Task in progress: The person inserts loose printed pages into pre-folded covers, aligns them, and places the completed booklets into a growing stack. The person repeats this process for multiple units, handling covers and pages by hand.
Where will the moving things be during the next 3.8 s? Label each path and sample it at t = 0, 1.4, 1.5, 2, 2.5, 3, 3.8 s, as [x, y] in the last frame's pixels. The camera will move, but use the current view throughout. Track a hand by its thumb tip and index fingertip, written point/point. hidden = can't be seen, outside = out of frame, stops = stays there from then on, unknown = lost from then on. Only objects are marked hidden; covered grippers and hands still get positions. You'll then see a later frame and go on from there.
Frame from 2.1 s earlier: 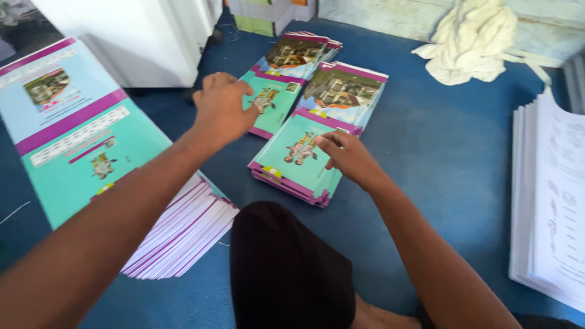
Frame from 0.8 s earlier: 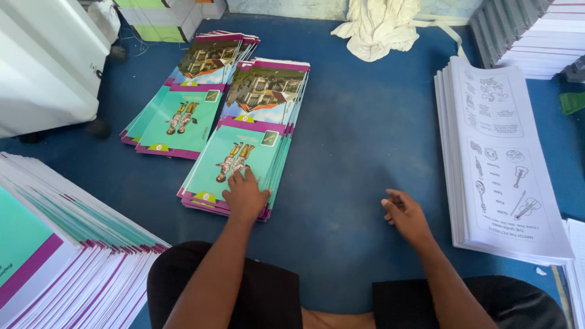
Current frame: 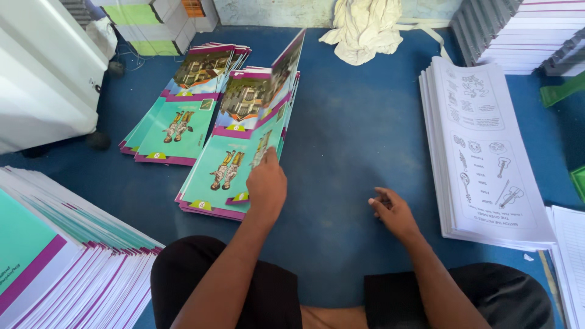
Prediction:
teal and purple folded cover: [272, 117] [344, 144] [344, 145] [344, 143] [344, 143] [347, 144] [327, 149]
left hand: [275, 165]/[270, 149] [324, 193]/[312, 178] [336, 209]/[323, 188] [355, 227]/[350, 199] [350, 205]/[351, 185] [327, 178]/[322, 165] [282, 171]/[264, 155]
right hand: [370, 201]/[375, 189] [372, 199]/[374, 197] [372, 198]/[374, 194] [377, 189]/[371, 192] [397, 182]/[377, 188] [373, 198]/[376, 191] [377, 198]/[379, 189]

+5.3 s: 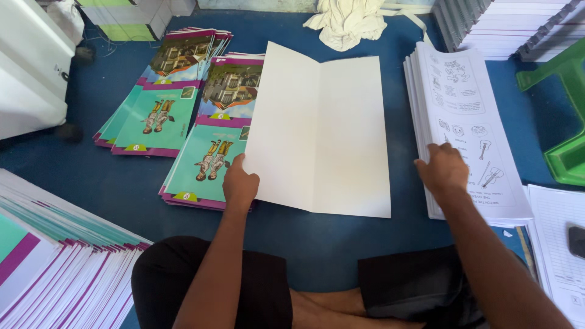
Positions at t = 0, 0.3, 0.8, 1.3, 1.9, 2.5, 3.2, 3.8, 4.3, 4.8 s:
teal and purple folded cover: [318, 133] [318, 132] [319, 132] [320, 131] [320, 131] [320, 130] [321, 130] [310, 131] [300, 132] [301, 132]
set of white printed pages: [466, 128] [467, 124] [466, 124] [449, 127] [441, 132] [441, 129] [427, 129] [390, 128] [357, 127] [343, 129]
left hand: [251, 178]/[241, 155] [251, 176]/[241, 153] [255, 174]/[246, 151] [255, 174]/[245, 151] [255, 174]/[245, 151] [255, 174]/[245, 151] [257, 172]/[248, 149] [260, 166]/[253, 138] [275, 164]/[269, 133] [296, 162]/[291, 141]
right hand: [417, 163]/[431, 149] [430, 166]/[443, 157] [436, 164]/[442, 156] [434, 162]/[453, 158] [437, 171]/[481, 174] [444, 170]/[470, 176] [436, 165]/[458, 169] [414, 156]/[422, 144] [382, 150]/[388, 137] [371, 151]/[375, 139]

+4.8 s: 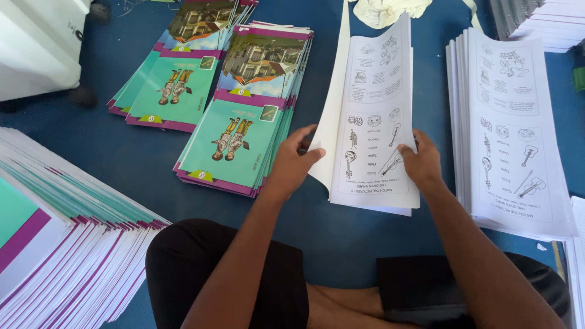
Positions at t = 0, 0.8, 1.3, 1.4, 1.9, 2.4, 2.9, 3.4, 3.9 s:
teal and purple folded cover: [331, 119] [341, 107] [360, 101] [362, 103] [365, 112] [367, 116] [369, 120] [378, 91] [399, 93]
set of white printed pages: [377, 119] [377, 116] [397, 120] [399, 120] [371, 213] [382, 220] hidden hidden hidden
left hand: [323, 152]/[318, 127] [343, 150]/[346, 136] [332, 177]/[330, 162] [331, 179]/[329, 164] [331, 176]/[320, 160] [335, 177]/[338, 171] [334, 181]/[337, 179] [331, 82]/[335, 75] [355, 76]/[360, 59]
right hand: [402, 146]/[407, 133] [397, 141]/[401, 130] [396, 149]/[395, 146] [395, 150]/[393, 146] [393, 163]/[389, 162] [419, 142]/[403, 150] [390, 152]/[390, 142] [402, 141]/[400, 126] [432, 100]/[451, 68]

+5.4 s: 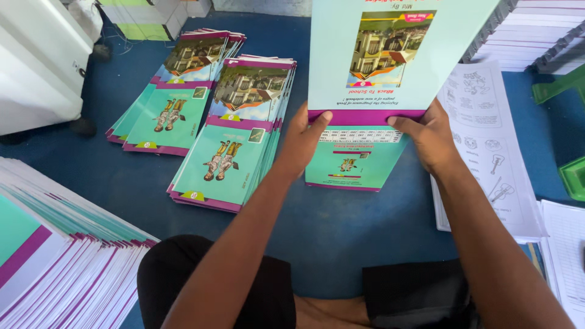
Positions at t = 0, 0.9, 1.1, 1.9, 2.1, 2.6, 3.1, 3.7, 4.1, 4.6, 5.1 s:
teal and purple folded cover: [364, 117] [364, 115] [363, 114] [312, 81] [271, 75] [85, 99] outside outside outside outside outside
left hand: [329, 112]/[330, 97] [328, 121]/[330, 111] [328, 118]/[331, 112] [270, 77]/[275, 75] [223, 73]/[231, 69] outside/[5, 94] outside outside outside outside outside
right hand: [391, 119]/[401, 89] [386, 126]/[393, 101] [386, 120]/[395, 99] [352, 173]/[347, 154] [326, 172]/[320, 146] [170, 193]/[163, 157] outside outside outside outside outside

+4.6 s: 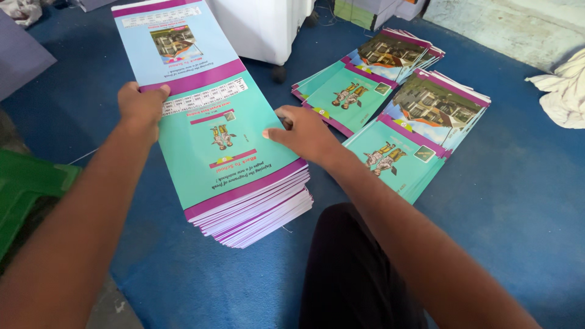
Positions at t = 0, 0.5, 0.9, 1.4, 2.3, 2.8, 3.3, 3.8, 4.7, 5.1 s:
teal and purple folded cover: [199, 88] [203, 91] [271, 140] stops
teal and purple folded cover: [413, 135] [413, 135] [413, 135] [413, 135] [413, 135] [413, 135] [421, 143] [477, 140] [515, 211] [529, 211]
left hand: [167, 87]/[158, 84] [172, 94]/[160, 94] [203, 78]/[199, 50] [416, 67]/[418, 50] [432, 208]/[425, 185] [425, 206]/[411, 176] [431, 200]/[431, 183] [478, 187]/[482, 164] [482, 222]/[482, 215] [522, 301]/[519, 262]
right hand: [265, 135]/[273, 126] [267, 138]/[280, 134] [338, 117]/[342, 103] [460, 164]/[460, 157] [542, 279]/[542, 268] [542, 288]/[542, 281] [541, 287]/[541, 281] [540, 288]/[542, 279] [542, 281]/[527, 277] [558, 285]/[549, 279]

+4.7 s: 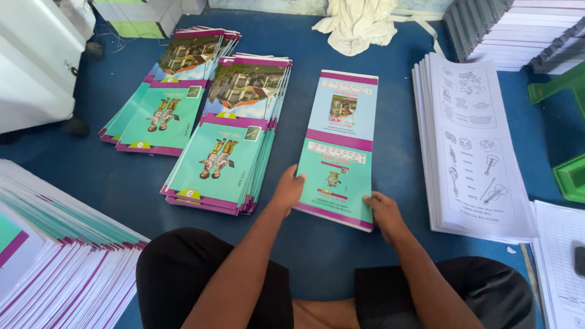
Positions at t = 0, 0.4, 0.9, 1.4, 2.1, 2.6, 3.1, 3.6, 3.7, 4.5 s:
set of white printed pages: [473, 143] [473, 143] [473, 143] [473, 143] [473, 143] [467, 140] [470, 141] [461, 141] [459, 140] [438, 143]
left hand: [304, 175]/[306, 167] [348, 226]/[338, 194] [349, 224]/[345, 200] [342, 200]/[334, 197] [338, 215]/[328, 197] [365, 196]/[363, 196] [434, 190]/[437, 198] [434, 194]/[433, 197] [428, 192]/[426, 194] [383, 184]/[379, 187]
right hand: [365, 195]/[360, 196] [372, 194]/[370, 190] [388, 180]/[372, 185] [386, 183]/[381, 187] [435, 184]/[448, 175] [445, 181]/[453, 174] [446, 171]/[448, 172] [458, 171]/[451, 173] [471, 175]/[471, 172] [458, 179]/[455, 180]

